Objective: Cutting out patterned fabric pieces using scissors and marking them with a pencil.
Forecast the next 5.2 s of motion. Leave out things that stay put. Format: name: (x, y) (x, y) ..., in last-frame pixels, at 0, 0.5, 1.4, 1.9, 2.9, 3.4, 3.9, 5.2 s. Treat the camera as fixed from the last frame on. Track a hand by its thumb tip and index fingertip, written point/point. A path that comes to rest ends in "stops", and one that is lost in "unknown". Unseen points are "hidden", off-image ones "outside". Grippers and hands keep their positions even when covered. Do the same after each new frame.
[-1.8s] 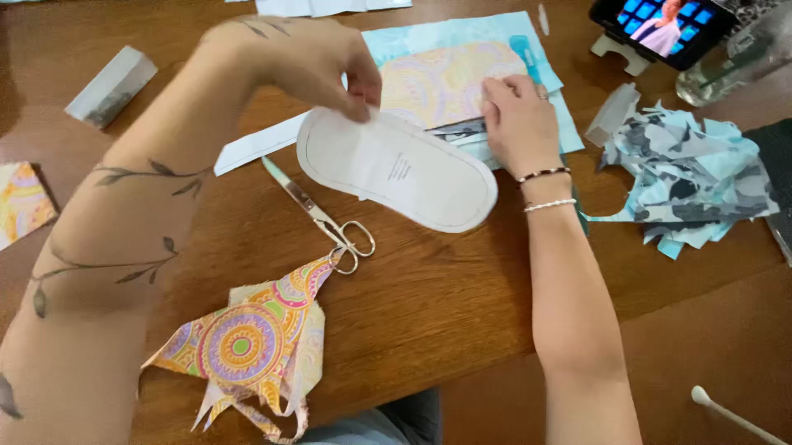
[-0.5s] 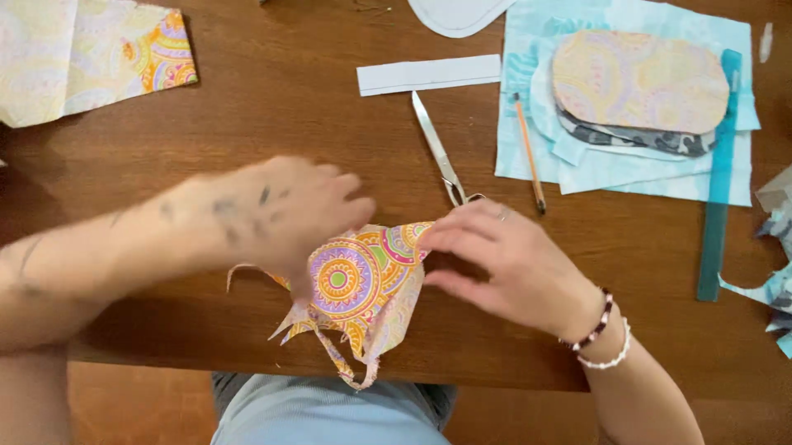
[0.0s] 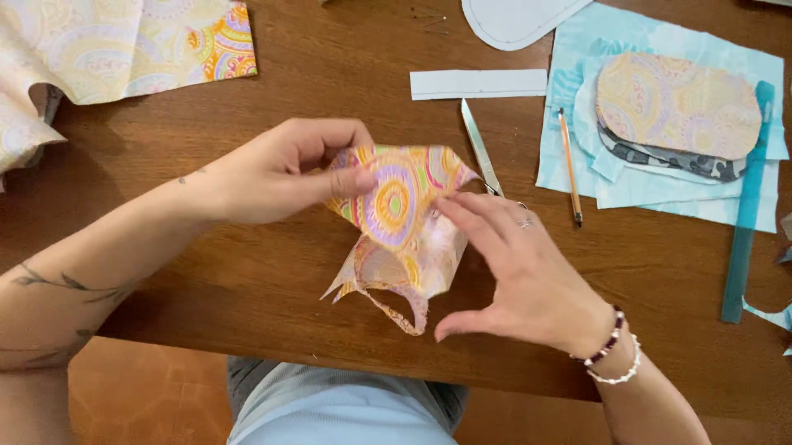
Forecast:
orange paisley fabric scrap: (396, 222) (426, 210) (337, 238) (365, 229) (343, 209) (354, 220) (360, 266) (302, 247)
white paper strip template: (478, 84) (478, 84) (478, 84) (478, 84) (478, 84) (478, 84) (478, 84) (295, 172)
left hand: (372, 182)/(365, 189) (242, 84)/(257, 47) (239, 118)/(252, 82) (284, 135)/(271, 132) (216, 95)/(221, 82) (285, 170)/(312, 102) (287, 206)/(316, 187) (196, 174)/(178, 145)
right hand: (433, 342)/(438, 200) (515, 219)/(513, 213) (428, 244)/(448, 180) (472, 209)/(482, 193) (679, 137)/(679, 146) (458, 220)/(462, 190) (480, 95)/(484, 58) (301, 183)/(308, 153)

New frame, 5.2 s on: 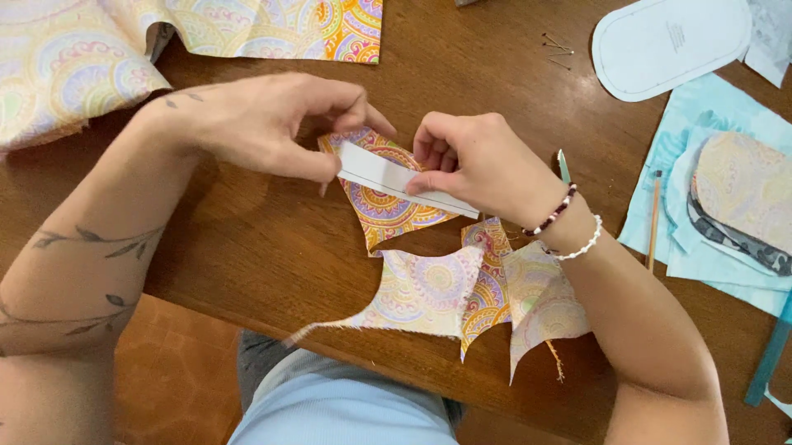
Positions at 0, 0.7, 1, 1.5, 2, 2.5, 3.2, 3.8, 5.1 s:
orange paisley fabric scrap: (415, 266) (418, 266) (426, 270) (423, 270) (432, 211) (427, 206) stops
white paper strip template: (406, 180) (412, 178) (420, 179) (411, 170) (399, 167) (408, 168) (406, 162) (407, 160) (410, 156)
left hand: (328, 170)/(323, 137) (386, 161)/(380, 145) (373, 164)/(372, 142) (348, 118)/(348, 96) (411, 237)/(430, 193) (406, 215)/(424, 172) (402, 220)/(418, 172) (403, 222)/(421, 169) (401, 219)/(421, 166)
right hand: (406, 192)/(423, 164) (474, 194)/(479, 190) (492, 193)/(489, 191) (473, 196)/(480, 170) (468, 216)/(454, 187) (470, 232)/(464, 192) (461, 226)/(464, 189) (467, 230)/(469, 190) (479, 223)/(472, 183)

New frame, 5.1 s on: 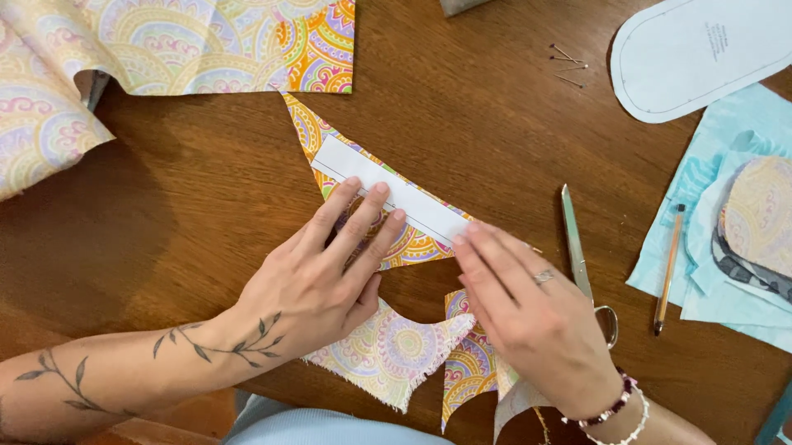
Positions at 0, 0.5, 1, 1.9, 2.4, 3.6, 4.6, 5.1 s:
orange paisley fabric scrap: (415, 251) (415, 251) (415, 251) (415, 251) (415, 251) (411, 235) (461, 362) (440, 331)
white paper strip template: (394, 190) (397, 190) (397, 202) (379, 195) (383, 195) (526, 291) outside (500, 426)
left hand: (377, 275)/(399, 217) (379, 273)/(403, 217) (376, 274)/(402, 226) (380, 285)/(389, 216) (383, 286)/(387, 208) (408, 286)/(399, 292) (369, 379)/(381, 336) (391, 214)/(370, 172)
right hand: (464, 280)/(457, 239) (465, 295)/(447, 246) (476, 250)/(476, 219) (438, 247)/(419, 226) (444, 245)/(417, 225) (506, 238)/(504, 247) (533, 407)/(516, 400) (487, 361)/(477, 362)

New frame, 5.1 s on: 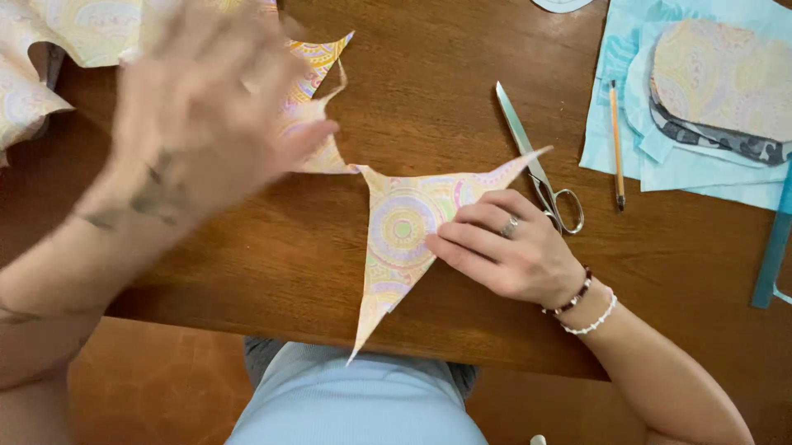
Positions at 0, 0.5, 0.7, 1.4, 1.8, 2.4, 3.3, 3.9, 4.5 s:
orange paisley fabric scrap: (390, 210) (425, 202) (426, 198) (424, 167) stops
white paper strip template: (465, 288) (453, 239) (495, 217) (422, 214) (419, 220) stops
left hand: (327, 118)/(289, 67) (406, 253)/(407, 225) (402, 271)/(404, 221) (396, 261)/(415, 198) (392, 273)/(416, 200) (394, 273)/(416, 203) (397, 281)/(418, 204) stops
right hand: (442, 235)/(434, 239) (461, 229)/(451, 222) (511, 214)/(493, 211) (412, 247)/(416, 217) (416, 255)/(415, 232) (429, 241)/(433, 208) (463, 201)/(454, 171) (470, 198)/(460, 170) (460, 206)/(459, 174)

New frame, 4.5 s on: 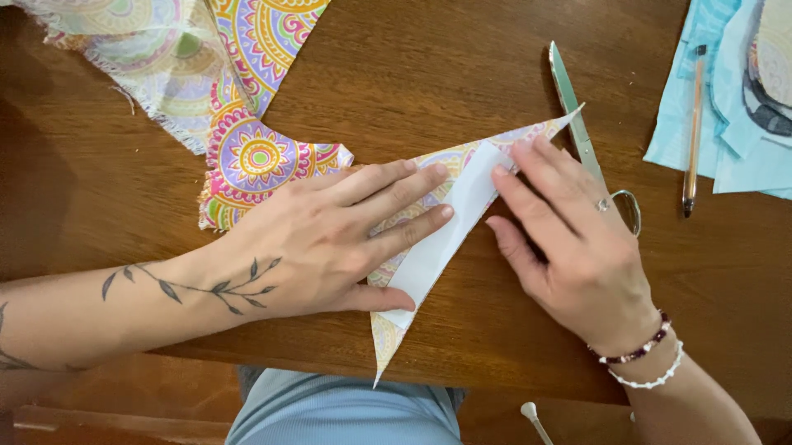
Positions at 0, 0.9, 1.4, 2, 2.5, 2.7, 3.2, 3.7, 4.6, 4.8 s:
orange ballpoint pen: (694, 131) (694, 131) (694, 131) (694, 131) (694, 131) (694, 131) (694, 131) (695, 108) (616, 173) (612, 175)
left hand: (410, 307)/(444, 210) (407, 309)/(442, 210) (407, 308)/(442, 211) (406, 307)/(449, 210) (424, 279)/(467, 225) (446, 278)/(498, 217) (459, 276)/(488, 200) (453, 270)/(500, 192) (447, 275)/(493, 186) (446, 277)/(494, 188)
right hand: (495, 215)/(498, 173) (451, 271)/(469, 203) (452, 268)/(470, 203) (442, 290)/(455, 206) (437, 294)/(460, 211) (442, 293)/(465, 214) (461, 287)/(482, 220) (677, 136)/(705, 99) (591, 165)/(612, 158) (587, 167)/(603, 160)

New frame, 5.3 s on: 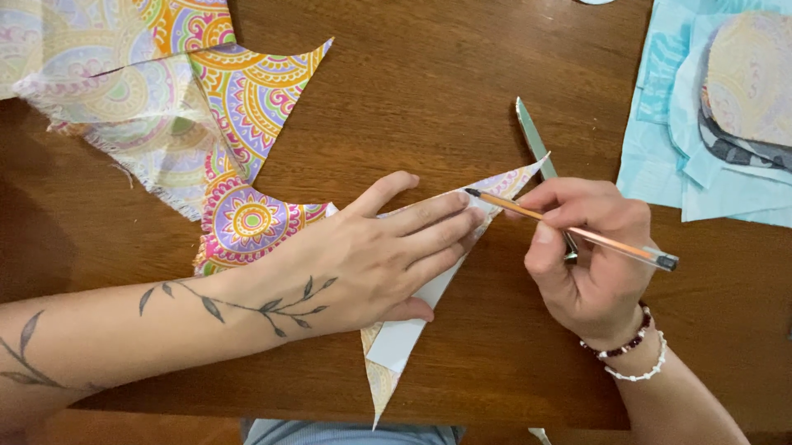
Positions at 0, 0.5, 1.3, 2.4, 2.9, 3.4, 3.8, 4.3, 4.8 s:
metal scissors: (542, 158) (542, 158) (542, 158) (559, 191) (559, 202) stops
orange ballpoint pen: (572, 227) (585, 234) (601, 246) (615, 239) (613, 241) (609, 248) (595, 267) (587, 281) (575, 294)
left hand: (430, 321)/(474, 233) (428, 321)/(470, 237) (429, 317)/(472, 235) (431, 316)/(458, 240) stops
right hand: (542, 223)/(553, 213) (553, 228)/(563, 221) (560, 238)/(566, 236) (525, 218)/(533, 220) (527, 216)/(531, 222) (518, 227)/(521, 233) (505, 252)/(506, 255) (492, 270)/(498, 275) (485, 283)/(485, 287)

